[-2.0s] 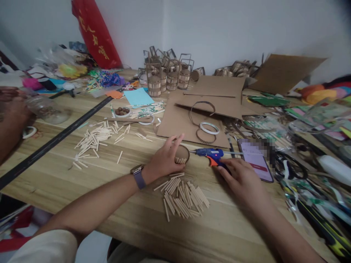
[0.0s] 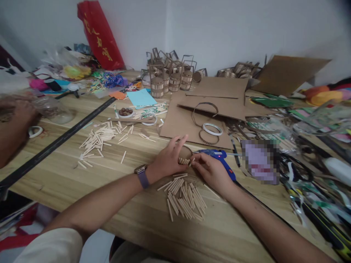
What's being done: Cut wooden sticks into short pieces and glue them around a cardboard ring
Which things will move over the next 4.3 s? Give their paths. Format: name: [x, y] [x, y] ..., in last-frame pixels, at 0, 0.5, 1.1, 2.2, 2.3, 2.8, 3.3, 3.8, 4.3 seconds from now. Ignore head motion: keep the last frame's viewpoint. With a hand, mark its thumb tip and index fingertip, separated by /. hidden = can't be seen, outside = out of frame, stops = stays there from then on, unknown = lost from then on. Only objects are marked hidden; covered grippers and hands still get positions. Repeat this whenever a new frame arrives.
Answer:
blue hot glue gun: [217, 155] [217, 155] [217, 155] [217, 155] [217, 156] [218, 154] [220, 167] [216, 168] [216, 168]
right hand: [193, 162]/[191, 163] [192, 162]/[188, 163] [192, 162]/[189, 164] [220, 164]/[222, 162] [218, 165]/[221, 164] [220, 166]/[221, 160] [211, 174]/[209, 173] [209, 174]/[206, 175] [209, 175]/[205, 175]

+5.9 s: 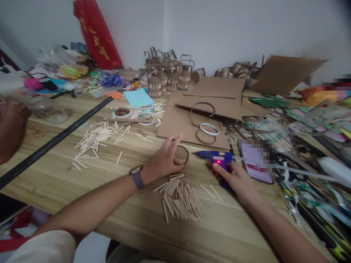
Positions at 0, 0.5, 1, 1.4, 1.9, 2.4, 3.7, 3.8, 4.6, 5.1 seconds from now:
short wooden stick: [207, 191] [207, 191] [199, 177] [192, 166] [186, 161] [184, 162] hidden hidden hidden hidden
right hand: [212, 163]/[213, 166] [213, 179]/[211, 182] [208, 186]/[199, 178] [194, 166]/[193, 169] [187, 161]/[184, 164] [187, 162]/[184, 164] [214, 162]/[218, 160] [215, 161]/[217, 159] [208, 170]/[207, 169] [212, 172]/[210, 169]

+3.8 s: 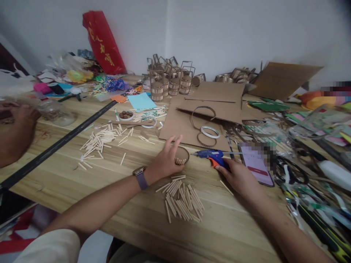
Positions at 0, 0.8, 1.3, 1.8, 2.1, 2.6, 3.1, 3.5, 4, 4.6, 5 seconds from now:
blue hot glue gun: [213, 156] [217, 161] [221, 165] [213, 170] [211, 171] [211, 171] [210, 171] [212, 168] [216, 157] stops
right hand: [216, 164]/[218, 161] [210, 171]/[209, 171] [213, 173]/[211, 171] [205, 175]/[202, 175] [203, 175]/[203, 177] [202, 175]/[202, 176] [202, 175]/[203, 176] [204, 171]/[203, 172] [221, 160]/[220, 158] [198, 200]/[197, 200] [203, 199]/[198, 199]

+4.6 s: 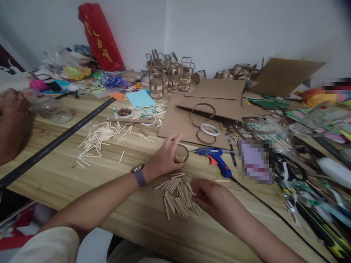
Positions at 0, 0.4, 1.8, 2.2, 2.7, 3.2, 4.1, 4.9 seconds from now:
blue hot glue gun: [213, 154] [213, 154] [213, 154] [213, 154] [213, 154] [213, 154] [219, 150] [222, 154]
short wooden stick: hidden [195, 192] [185, 159] [185, 159] [184, 159] hidden hidden hidden
right hand: [197, 198]/[196, 197] [201, 196]/[197, 197] [187, 160]/[185, 162] [186, 160]/[185, 163] [189, 160]/[187, 159] [217, 159]/[220, 160] [217, 156]/[217, 161] [211, 163]/[213, 163]

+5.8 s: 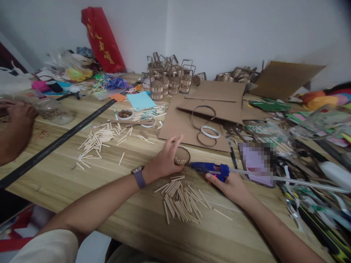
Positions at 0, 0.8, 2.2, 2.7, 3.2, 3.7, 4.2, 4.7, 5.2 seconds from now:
blue hot glue gun: [213, 169] [212, 170] [213, 157] stops
short wooden stick: [223, 214] [223, 214] [223, 214] [213, 197] [205, 182] [197, 169] [187, 162] stops
right hand: [206, 174]/[208, 183] [204, 175]/[203, 178] [221, 169]/[221, 169] [221, 206]/[215, 207] [213, 193]/[208, 193] [199, 168]/[196, 173] [189, 163]/[187, 168] [187, 163]/[186, 167] [186, 162]/[185, 166]

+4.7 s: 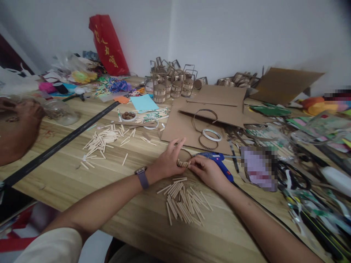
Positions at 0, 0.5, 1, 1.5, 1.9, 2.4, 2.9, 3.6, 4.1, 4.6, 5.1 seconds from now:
blue hot glue gun: [216, 158] [216, 158] [216, 158] [216, 158] [217, 156] [223, 158] [215, 167] [214, 167] [214, 161] [213, 166] [214, 171]
right hand: [189, 165]/[188, 169] [188, 164]/[188, 168] [193, 163]/[191, 162] [215, 166]/[219, 165] [219, 166]/[219, 164] [215, 172]/[213, 170] [208, 181]/[206, 181] [208, 181]/[205, 182] [208, 179]/[207, 180] [209, 180]/[207, 182] [208, 178]/[205, 179]

